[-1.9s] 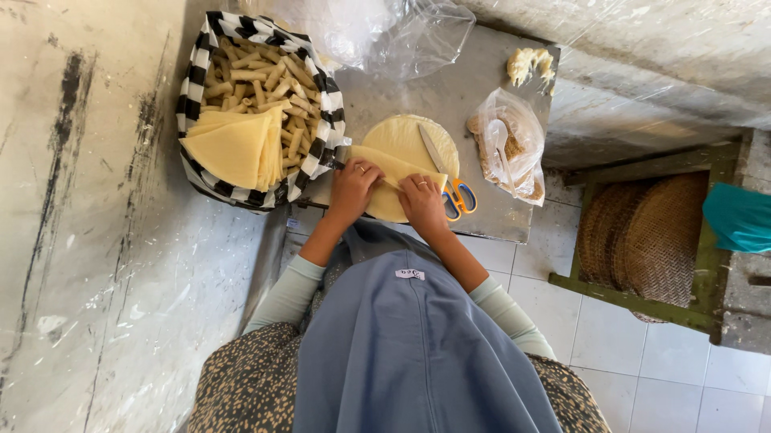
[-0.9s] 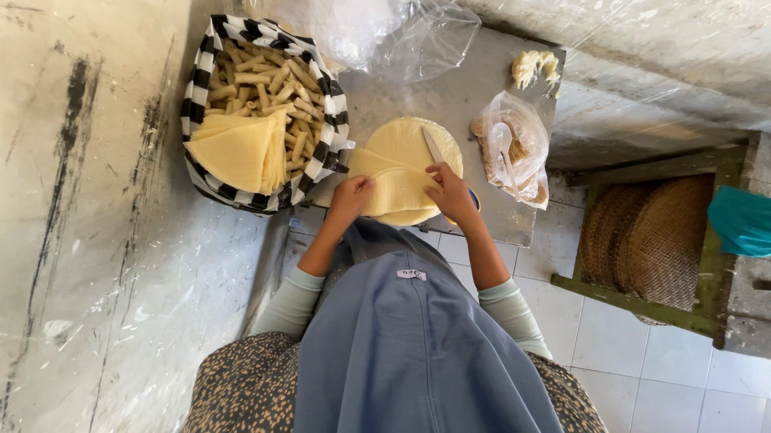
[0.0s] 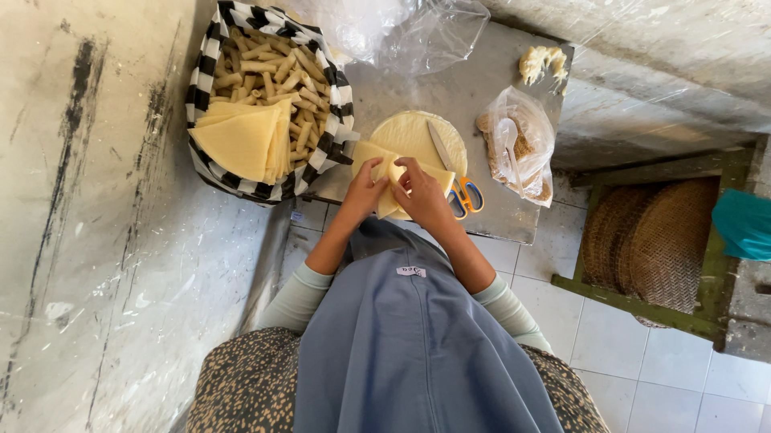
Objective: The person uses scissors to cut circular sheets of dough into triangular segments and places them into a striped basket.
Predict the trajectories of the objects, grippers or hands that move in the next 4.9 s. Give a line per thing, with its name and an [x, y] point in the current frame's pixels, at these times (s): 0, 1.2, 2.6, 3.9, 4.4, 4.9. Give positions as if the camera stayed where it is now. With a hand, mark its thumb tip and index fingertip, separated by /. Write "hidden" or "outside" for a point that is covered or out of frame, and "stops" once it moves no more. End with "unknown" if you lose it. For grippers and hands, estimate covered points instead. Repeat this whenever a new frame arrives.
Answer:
orange-handled scissors: [453, 173] [453, 165] [455, 202] [451, 267] [452, 259] [458, 249]
folded yellow dough sheets: [390, 183] [393, 165] [381, 129] [400, 210] [403, 210] [411, 215]
left hand: [387, 178]/[379, 163] [381, 153]/[394, 157] [364, 122]/[377, 118] [391, 207]/[404, 186] [393, 208]/[397, 198] [403, 212]/[414, 180]
right hand: [394, 188]/[398, 164] [459, 191]/[471, 176] [485, 263]/[418, 249] [495, 300]/[446, 297] [481, 288]/[450, 287] [464, 260]/[436, 278]

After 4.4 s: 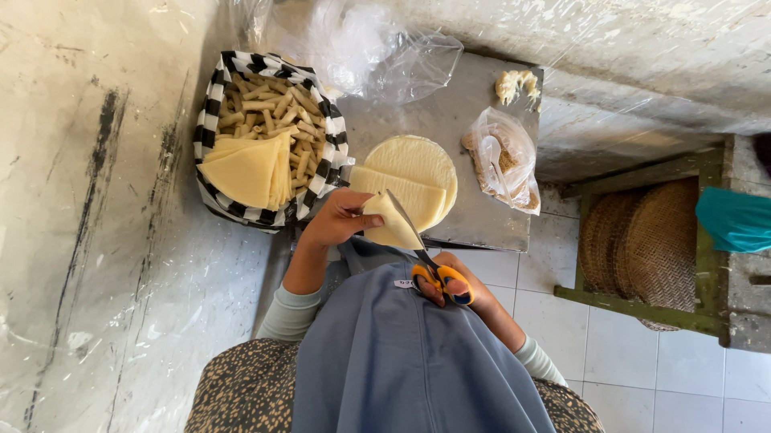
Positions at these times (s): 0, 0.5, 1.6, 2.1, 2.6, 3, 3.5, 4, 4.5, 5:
orange-handled scissors: [425, 256] [429, 249] [416, 240] [462, 187] [244, 148] [204, 138] [305, 101] [379, 118] [457, 183] [467, 209]
folded yellow dough sheets: [392, 224] [399, 228] [403, 207] [384, 200] [258, 201] [217, 244] [218, 171] [254, 171] stops
left hand: [382, 222]/[385, 213] [392, 225]/[400, 195] [391, 210]/[395, 179] [376, 201]/[367, 191] [274, 215]/[252, 213] [200, 241]/[186, 242] [220, 197]/[219, 191] [264, 195]/[254, 185] [263, 196]/[255, 195] [387, 201]/[398, 178]
right hand: [464, 287]/[440, 293] [447, 264]/[426, 285] [428, 272]/[425, 269] [418, 226]/[428, 206] [265, 189]/[269, 167] [230, 169]/[231, 138] [298, 138]/[305, 124] [358, 151]/[369, 144] [437, 182]/[444, 182] [458, 222]/[448, 230]

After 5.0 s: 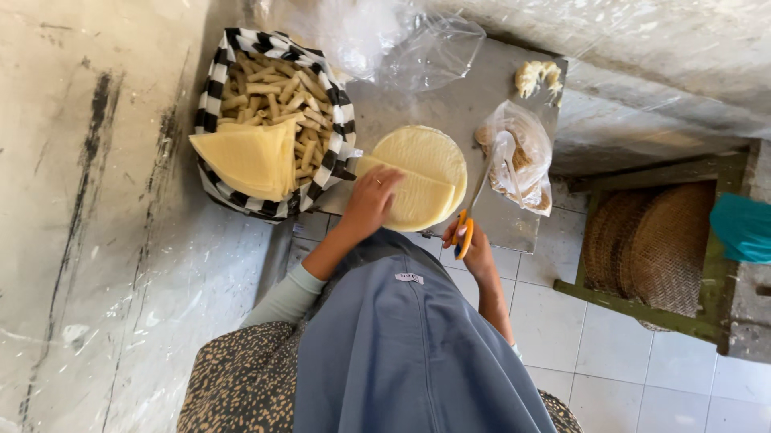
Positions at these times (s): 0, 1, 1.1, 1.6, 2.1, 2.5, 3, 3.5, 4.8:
orange-handled scissors: [471, 208] [496, 227] [497, 228] [493, 217] [478, 210] [471, 217] [477, 215] [450, 145] [461, 147]
folded yellow dough sheets: [407, 196] [411, 200] [411, 200] [423, 177] [416, 172] stops
left hand: [390, 196]/[402, 173] [449, 197]/[457, 193] [448, 194]/[457, 186] [441, 137]/[441, 128] [393, 151]/[407, 145] [400, 177]/[414, 165] [420, 176]/[430, 159] [420, 176]/[427, 155] [397, 175]/[398, 153]
right hand: [461, 222]/[450, 228] [485, 238]/[471, 245] [486, 238]/[473, 245] [480, 229]/[469, 237] [466, 225]/[456, 232] [461, 227]/[452, 234] [465, 224]/[457, 232] [425, 160]/[440, 164] [442, 169]/[462, 169]

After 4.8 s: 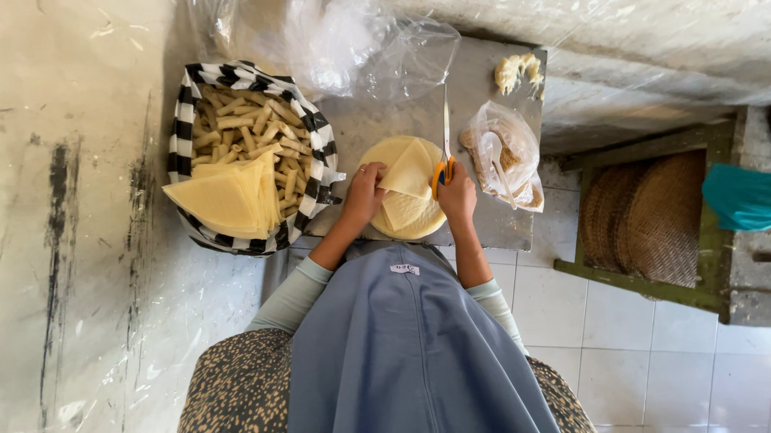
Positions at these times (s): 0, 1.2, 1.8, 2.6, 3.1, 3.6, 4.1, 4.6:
orange-handled scissors: [446, 153] [433, 129] [440, 142] [436, 143] [472, 157] [412, 167] [428, 167] [413, 176]
folded yellow dough sheets: [407, 178] [403, 171] [405, 175] [404, 174] [408, 178] [405, 193] [400, 204] [396, 203]
left hand: [385, 189]/[383, 167] [387, 189]/[381, 166] [385, 189]/[381, 167] [387, 180]/[378, 169] [391, 176]/[384, 168] [405, 177]/[407, 163] [395, 190]/[388, 182] [385, 206]/[373, 181]
right hand: [429, 177]/[449, 174] [420, 154]/[441, 144] [425, 166]/[445, 159] [429, 164]/[445, 160] [455, 167]/[470, 167] [425, 179]/[431, 157] [419, 199]/[433, 188] [425, 197]/[437, 180]

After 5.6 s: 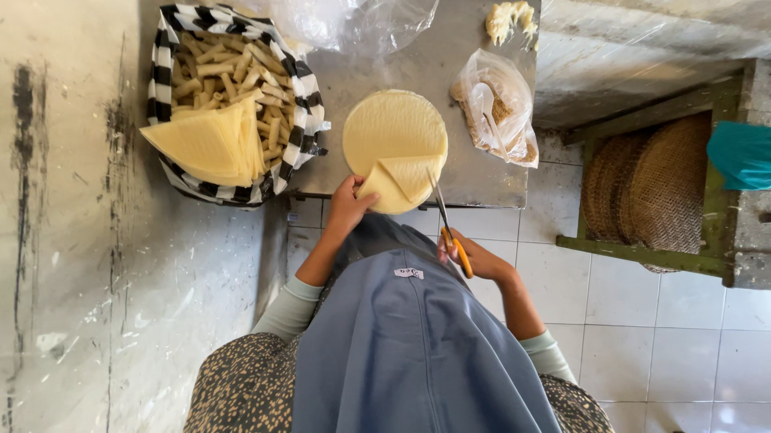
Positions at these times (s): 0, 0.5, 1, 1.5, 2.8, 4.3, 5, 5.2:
orange-handled scissors: [447, 229] [444, 256] [448, 253] [446, 250] [428, 232] [416, 210] stops
folded yellow dough sheets: [398, 183] [398, 187] [405, 190] [402, 191] [384, 167] stops
left hand: [377, 194]/[368, 183] [382, 203]/[383, 204] [405, 204]/[403, 205] [395, 200]/[395, 202] [388, 177]/[384, 175] [376, 157]/[374, 160] [392, 147]/[380, 147] [389, 145]/[379, 151]
right hand: [446, 244]/[440, 250] [451, 277]/[456, 276] [453, 264]/[455, 277] [460, 271]/[463, 271] [432, 242]/[432, 259] [416, 218]/[422, 240] stops

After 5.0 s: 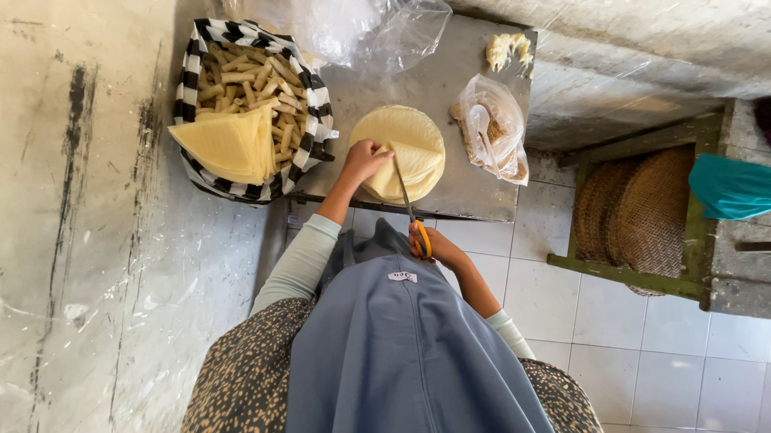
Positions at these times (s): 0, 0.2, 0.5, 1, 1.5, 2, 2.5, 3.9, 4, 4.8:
orange-handled scissors: [412, 216] [411, 213] [409, 210] [408, 205] [409, 199] [406, 195] [402, 190] [406, 201] [410, 202] [465, 195]
folded yellow dough sheets: [382, 171] [383, 170] [383, 170] [381, 169] [382, 170] [381, 171] [377, 171] [239, 145] [243, 142] [228, 140]
left hand: [392, 154]/[381, 153] [390, 152]/[380, 157] [390, 152]/[383, 153] [390, 153]/[381, 151] [386, 151]/[379, 156] [383, 151]/[382, 154] [384, 153]/[382, 155] [253, 126]/[247, 114] [255, 119]/[248, 106] [398, 153]/[414, 143]
right hand: [413, 222]/[414, 245] [412, 220]/[413, 243] [411, 215]/[409, 238] [408, 209]/[410, 233] [405, 204]/[413, 225] [404, 199]/[412, 222] [401, 196]/[409, 216] [406, 215]/[410, 226] [410, 217]/[413, 228] [456, 207]/[447, 222]

